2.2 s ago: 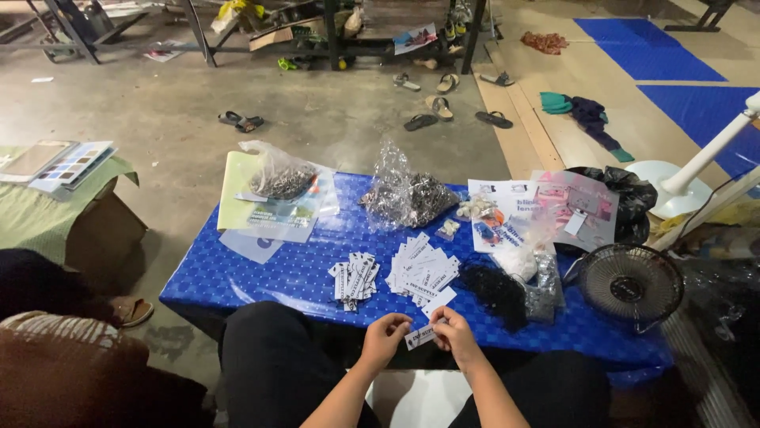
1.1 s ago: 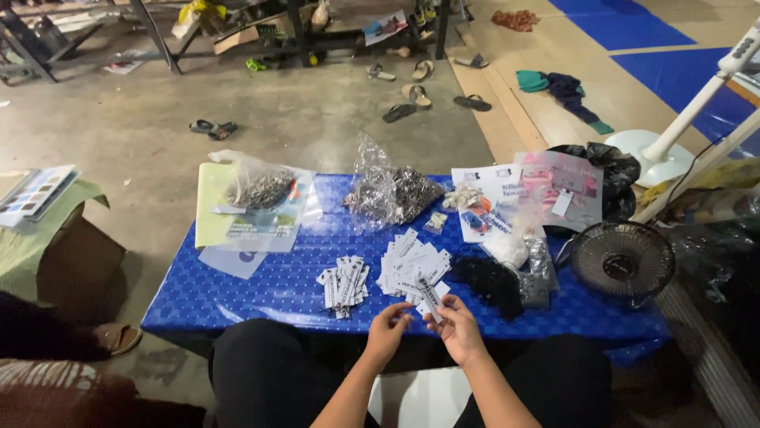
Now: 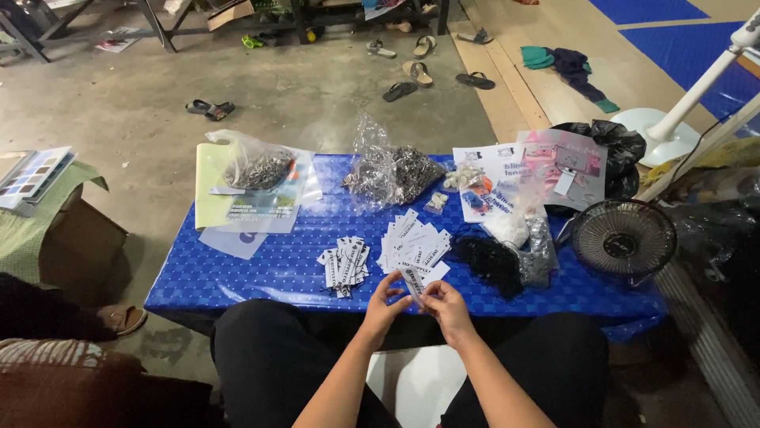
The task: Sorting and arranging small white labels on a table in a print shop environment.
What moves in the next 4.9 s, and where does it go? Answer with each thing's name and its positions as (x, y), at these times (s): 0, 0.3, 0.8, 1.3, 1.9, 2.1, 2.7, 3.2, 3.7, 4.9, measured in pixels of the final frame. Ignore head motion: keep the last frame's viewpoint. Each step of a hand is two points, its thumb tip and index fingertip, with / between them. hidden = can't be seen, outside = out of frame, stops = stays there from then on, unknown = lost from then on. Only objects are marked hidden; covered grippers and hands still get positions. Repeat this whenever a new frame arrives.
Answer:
white printed label: (414, 287) (403, 289) (417, 283) (354, 266) hidden hidden hidden hidden hidden hidden
white printed label: (436, 273) (436, 273) (436, 273) (436, 273) (436, 273) (433, 287) (440, 277) (421, 316) (415, 314) (420, 270)
left hand: (413, 299)/(400, 273) (419, 298)/(419, 294) (414, 303)/(413, 298) (364, 275)/(362, 272) (383, 295)/(389, 286) (406, 312)/(415, 307) (406, 301)/(410, 291) (417, 304)/(425, 304) (418, 311)/(418, 308) (419, 294)/(422, 295)
right hand: (419, 296)/(424, 292) (412, 304)/(415, 295) (419, 297)/(424, 292) (429, 294)/(428, 291) (434, 295)/(435, 277) (423, 304)/(432, 285) (453, 277)/(453, 279) (427, 291)/(427, 297) (452, 274)/(449, 254) (427, 293)/(427, 299)

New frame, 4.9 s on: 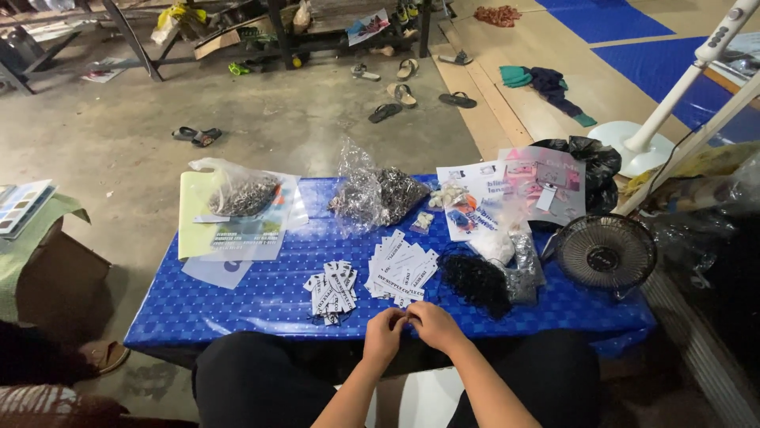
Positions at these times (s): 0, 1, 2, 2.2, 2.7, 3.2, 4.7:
left hand: (404, 318)/(406, 318) (386, 321)/(385, 319) (378, 322)/(377, 322) (380, 318)/(379, 317) (383, 321)/(385, 320) (403, 326)/(405, 305) (388, 320)/(388, 317)
right hand: (412, 316)/(411, 322) (445, 309)/(441, 315) (448, 319)/(448, 313) (447, 307)/(447, 307) (432, 308)/(434, 313) (406, 313)/(405, 316) (419, 305)/(417, 305)

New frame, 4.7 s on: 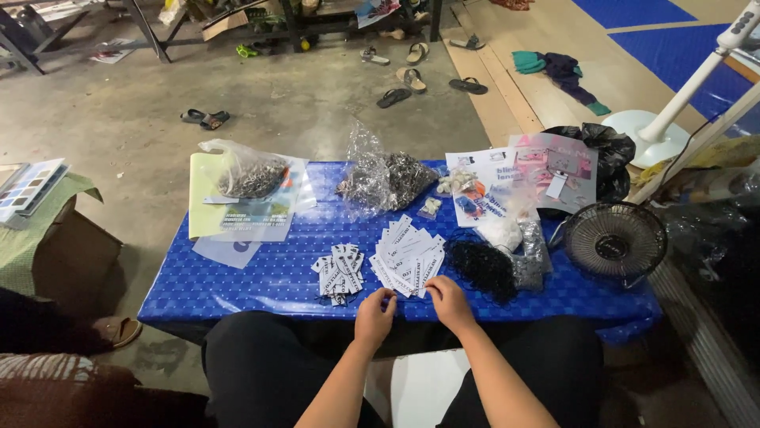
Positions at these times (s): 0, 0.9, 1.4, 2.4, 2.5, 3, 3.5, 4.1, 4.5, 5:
white printed label: hidden hidden hidden hidden (392, 272) (402, 285) (406, 314) (412, 322) stops
left hand: (394, 300)/(394, 298) (383, 297)/(383, 296) (381, 297)/(381, 296) (387, 274)/(382, 247) (382, 263)/(385, 248) (393, 284)/(390, 276) (397, 299)/(395, 289) (407, 305)/(407, 295) (405, 305)/(408, 296) (412, 306)/(413, 294)
right hand: (426, 287)/(424, 288) (459, 277)/(456, 277) (455, 284)/(453, 281) (453, 288)/(452, 287) (454, 288)/(452, 288) (450, 275)/(446, 274) (440, 290)/(434, 287) (425, 293)/(418, 290) (420, 294)/(413, 290) (420, 302)/(414, 301)

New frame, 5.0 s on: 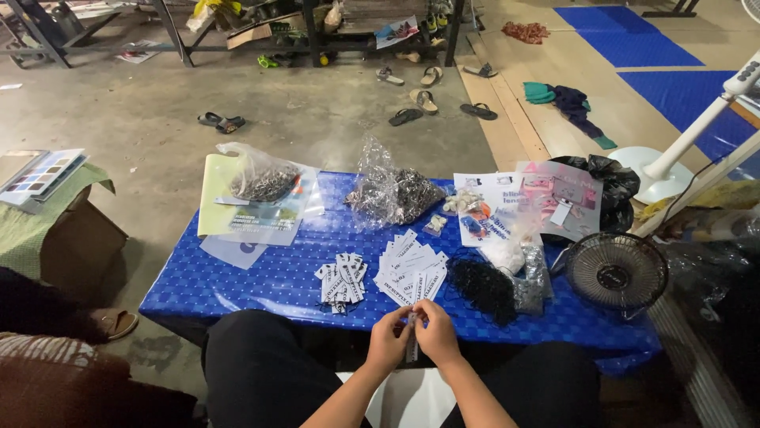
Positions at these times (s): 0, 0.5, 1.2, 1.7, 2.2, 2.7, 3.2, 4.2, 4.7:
white printed label: (412, 340) (414, 340) (417, 339) (415, 336) (412, 320) (439, 307) (447, 298) (455, 295) (440, 300)
left hand: (413, 320)/(414, 308) (409, 321)/(416, 312) (409, 317)/(411, 311) (407, 317)/(410, 313) (396, 315)/(401, 311) (374, 301)/(380, 295) (373, 299)/(377, 295) (372, 309)/(378, 304) (408, 328)/(414, 315)
right hand: (420, 317)/(414, 315) (417, 314)/(415, 311) (412, 315)/(409, 312) (411, 317)/(407, 317) (405, 322)/(399, 316) (427, 306)/(432, 297) (440, 300)/(450, 281) (449, 300)/(459, 282) (436, 307)/(442, 285)

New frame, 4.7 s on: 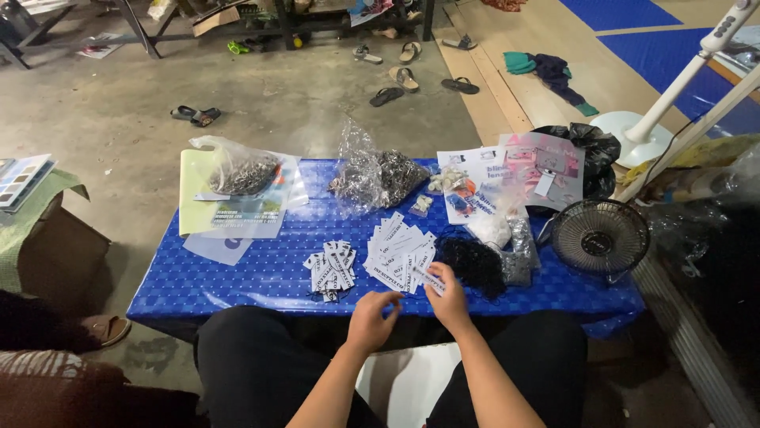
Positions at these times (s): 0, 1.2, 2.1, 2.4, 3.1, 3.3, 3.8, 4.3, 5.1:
white printed label: (429, 279) (415, 287) (404, 286) (401, 287) (342, 267) hidden hidden hidden hidden
left hand: (399, 310)/(403, 297) (401, 307)/(400, 296) (416, 315)/(403, 283) (411, 306)/(409, 297) (352, 276)/(351, 283) (334, 277)/(323, 276) (372, 296)/(373, 285) (394, 315)/(393, 300) (389, 312)/(385, 311)
right hand: (425, 286)/(429, 265) (405, 291)/(414, 274) (395, 293)/(404, 273) (393, 296)/(400, 276) (412, 292)/(411, 281) (413, 294)/(410, 284) (431, 290)/(427, 282) (406, 301)/(408, 285) (419, 294)/(421, 296)

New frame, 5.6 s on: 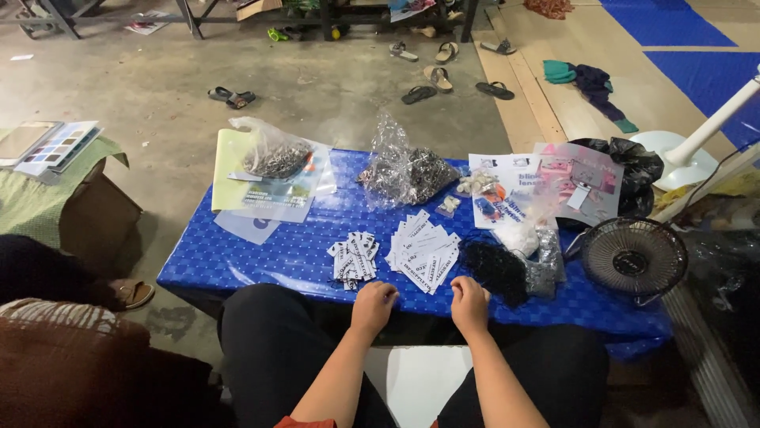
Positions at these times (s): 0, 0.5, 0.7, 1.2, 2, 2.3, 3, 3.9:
white printed label: hidden hidden hidden hidden (396, 257) (397, 270) (425, 284) (423, 299)
left hand: (398, 296)/(395, 294) (386, 284)/(385, 285) (407, 299)/(406, 298) (416, 289)/(413, 285) (405, 271)/(395, 250) (399, 281)/(383, 257) (421, 304)/(421, 285) (418, 307)/(427, 293)
right hand: (455, 287)/(452, 286) (450, 286)/(450, 285) (427, 295)/(421, 286) (426, 298)/(424, 296) (432, 296)/(430, 299) (434, 298)/(432, 300) (428, 296)/(429, 301) (429, 299)/(434, 307)

